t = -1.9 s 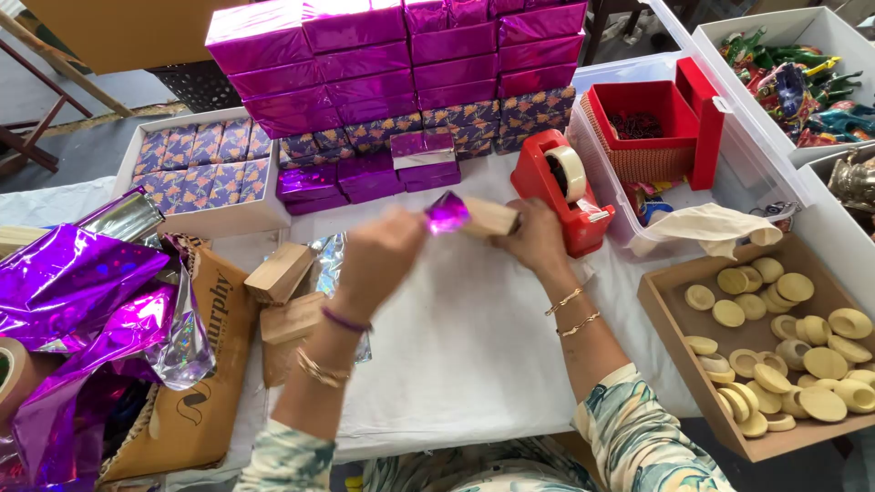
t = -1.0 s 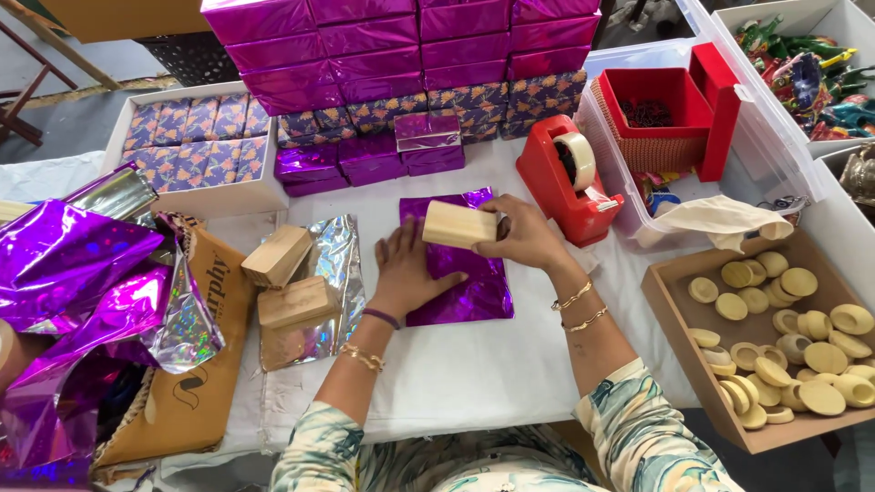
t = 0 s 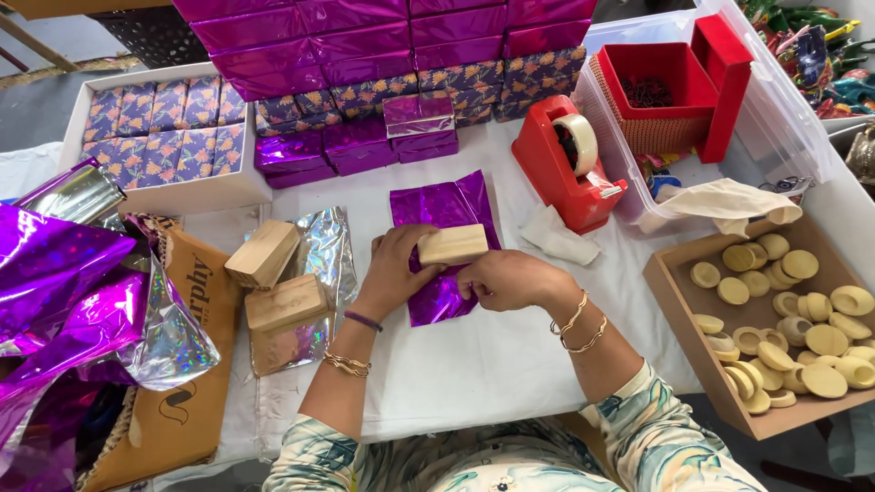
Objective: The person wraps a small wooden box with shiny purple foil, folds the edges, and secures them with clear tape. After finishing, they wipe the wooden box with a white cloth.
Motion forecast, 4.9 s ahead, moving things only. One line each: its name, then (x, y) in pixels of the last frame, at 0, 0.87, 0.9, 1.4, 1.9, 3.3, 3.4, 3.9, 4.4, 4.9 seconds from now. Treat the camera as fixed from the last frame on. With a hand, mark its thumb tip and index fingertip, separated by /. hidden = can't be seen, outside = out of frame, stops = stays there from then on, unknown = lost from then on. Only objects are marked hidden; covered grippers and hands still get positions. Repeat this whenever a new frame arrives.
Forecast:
left hand: (441, 269)/(432, 230) (427, 246)/(421, 232) (427, 246)/(420, 232) (451, 247)/(439, 216) (458, 268)/(445, 229) (458, 267)/(445, 227) (458, 267)/(446, 228) (457, 268)/(444, 230) (459, 271)/(445, 234) (460, 274)/(453, 235)
right hand: (485, 296)/(473, 296) (464, 245)/(463, 212) (464, 242)/(462, 216) (467, 226)/(469, 226) (471, 238)/(469, 202) (620, 177)/(652, 148) (618, 183)/(650, 155) (619, 197)/(645, 165) (612, 203)/(643, 176) (467, 242)/(474, 226)

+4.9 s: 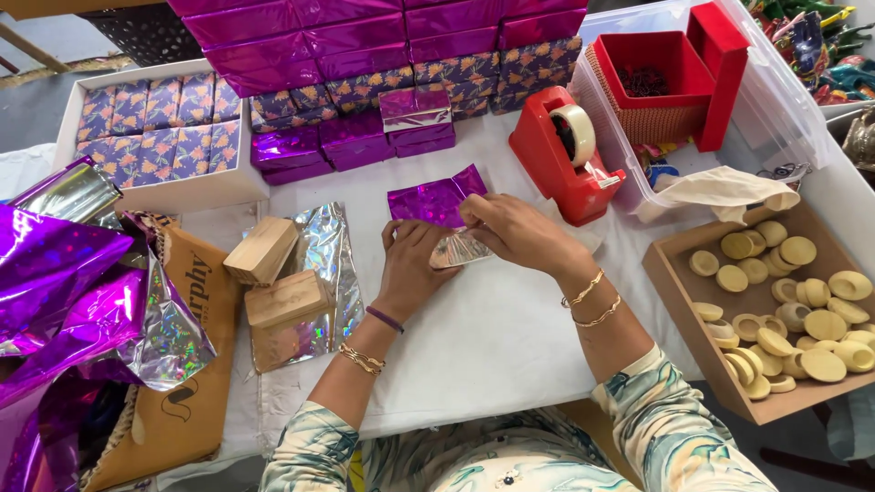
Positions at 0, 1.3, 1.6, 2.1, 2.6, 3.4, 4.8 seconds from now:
purple and silver foil sheet: (442, 215) (445, 214) (451, 218) (445, 217) (445, 220) (459, 236) (461, 234)
left hand: (459, 268)/(451, 229) (462, 268)/(453, 231) (460, 268)/(452, 237) (453, 268)/(436, 225) (405, 199)/(376, 172) (410, 261)/(416, 257) (443, 264)/(443, 232)
right hand: (466, 235)/(473, 219) (469, 252)/(467, 235) (473, 273)/(460, 233) (466, 269)/(457, 227) (473, 196)/(474, 149) (507, 252)/(503, 246) (479, 232)/(472, 219)

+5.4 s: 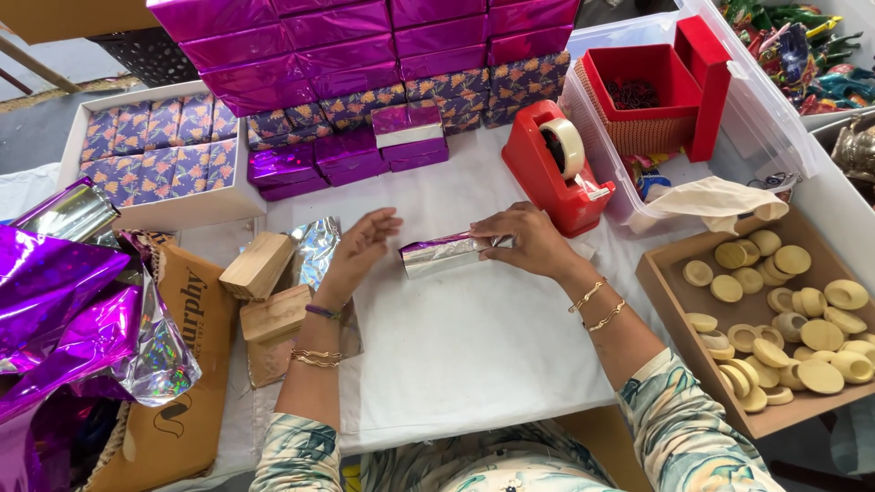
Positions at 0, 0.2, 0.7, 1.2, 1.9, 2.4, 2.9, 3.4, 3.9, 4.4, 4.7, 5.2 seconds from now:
purple and silver foil sheet: (444, 253) (446, 254) (462, 244) (471, 240) (471, 240) (473, 240) (474, 240) (470, 241) (463, 241) stops
left hand: (389, 242)/(393, 209) (414, 259)/(415, 235) (448, 261)/(450, 249) (451, 259)/(453, 248) stops
right hand: (483, 260)/(475, 236) (480, 259)/(474, 234) (485, 252)/(483, 231) (605, 180)/(608, 176) (607, 171)/(614, 165) (605, 197)/(629, 173) (603, 198)/(630, 191) (503, 252)/(499, 239) (480, 232)/(476, 226) (472, 232)/(474, 201) (473, 234)/(480, 200) (467, 263)/(459, 226)

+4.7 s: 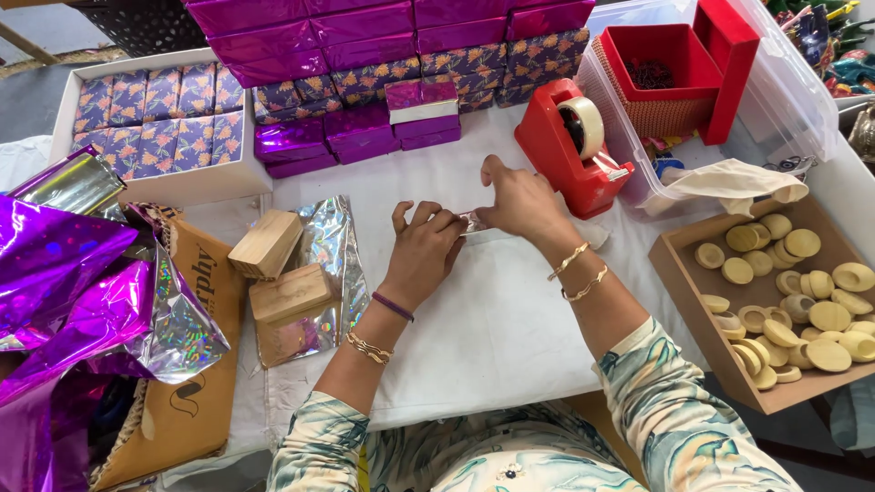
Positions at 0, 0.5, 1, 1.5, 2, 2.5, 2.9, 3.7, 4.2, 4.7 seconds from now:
purple and silver foil sheet: (469, 221) (469, 221) (427, 216) (429, 221) (444, 223) (443, 222) (442, 224) (443, 226) (441, 230) (443, 223)
left hand: (460, 240)/(465, 227) (456, 240)/(463, 222) (440, 235)/(434, 194) (431, 221)/(436, 212) (426, 224)/(415, 182) (437, 222)/(430, 182) (435, 223)/(436, 201) (439, 220)/(422, 188) (439, 224)/(438, 210) (437, 222)/(416, 198)
right hand: (482, 215)/(490, 180) (477, 244)/(470, 206) (450, 241)/(453, 206) (447, 242)/(446, 208) (454, 214)/(450, 209) (452, 217)/(452, 209) (459, 220)/(458, 214) (462, 218)/(454, 209) (450, 216)/(445, 203) (451, 211)/(462, 193)

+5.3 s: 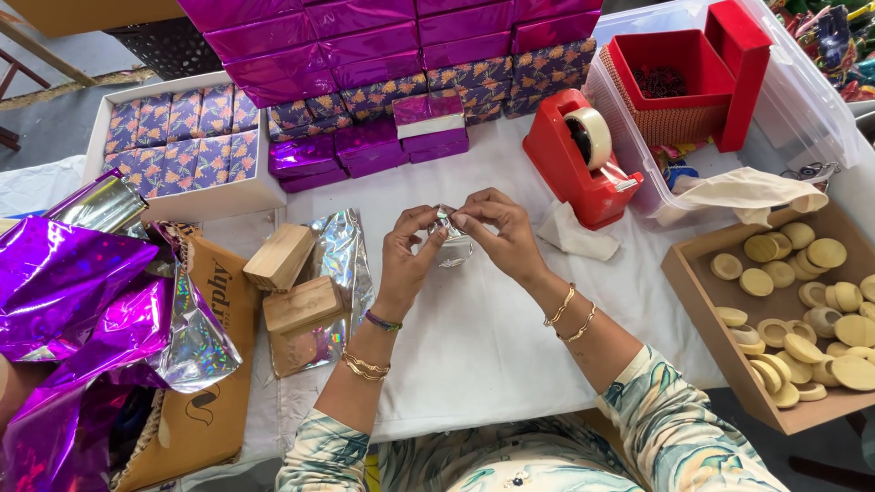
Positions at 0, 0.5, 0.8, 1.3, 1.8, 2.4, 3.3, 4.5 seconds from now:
left hand: (445, 232)/(446, 216) (449, 238)/(447, 217) (459, 254)/(445, 208) (450, 245)/(444, 228) stops
right hand: (459, 221)/(455, 217) (460, 224)/(453, 215) (463, 245)/(453, 225) (461, 241)/(456, 233) (471, 234)/(471, 231) (626, 176)/(628, 171) (627, 175)/(628, 172) (631, 193)/(658, 168)

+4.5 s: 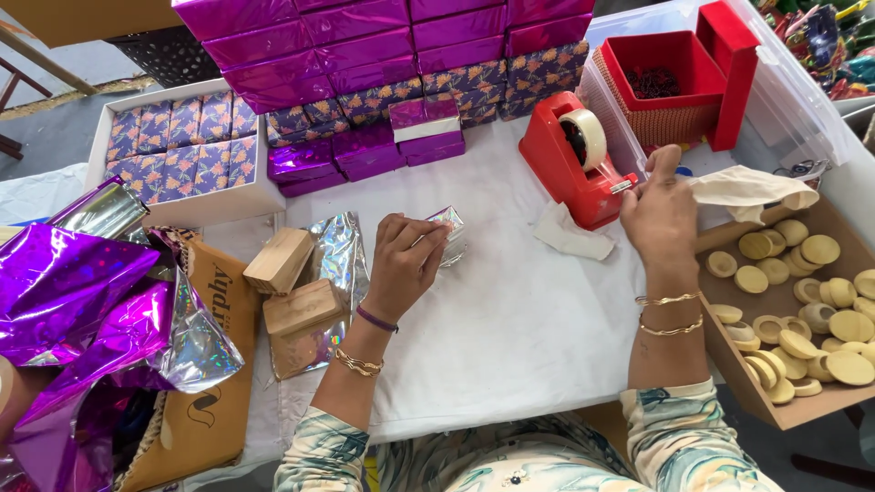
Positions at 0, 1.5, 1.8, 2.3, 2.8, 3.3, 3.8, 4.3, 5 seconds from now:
purple and silver foil sheet: (447, 235) (443, 235) (442, 235) (445, 232) (446, 231) (444, 230) (430, 192) (452, 237) (436, 259)
left hand: (444, 241)/(448, 230) (444, 242)/(431, 216) (443, 241)/(432, 214) (444, 243)/(431, 211) (439, 246)/(430, 209) (451, 251)/(428, 210) (414, 230)/(392, 208) (433, 241)/(408, 200) (435, 260)/(445, 244)
right hand: (629, 191)/(655, 166) (450, 221)/(481, 207) (448, 221)/(477, 203) (454, 217)/(473, 219) (452, 236)/(467, 220) (457, 256)/(474, 236) (458, 247)/(469, 186) (460, 255)/(457, 217) (458, 270)/(446, 239)

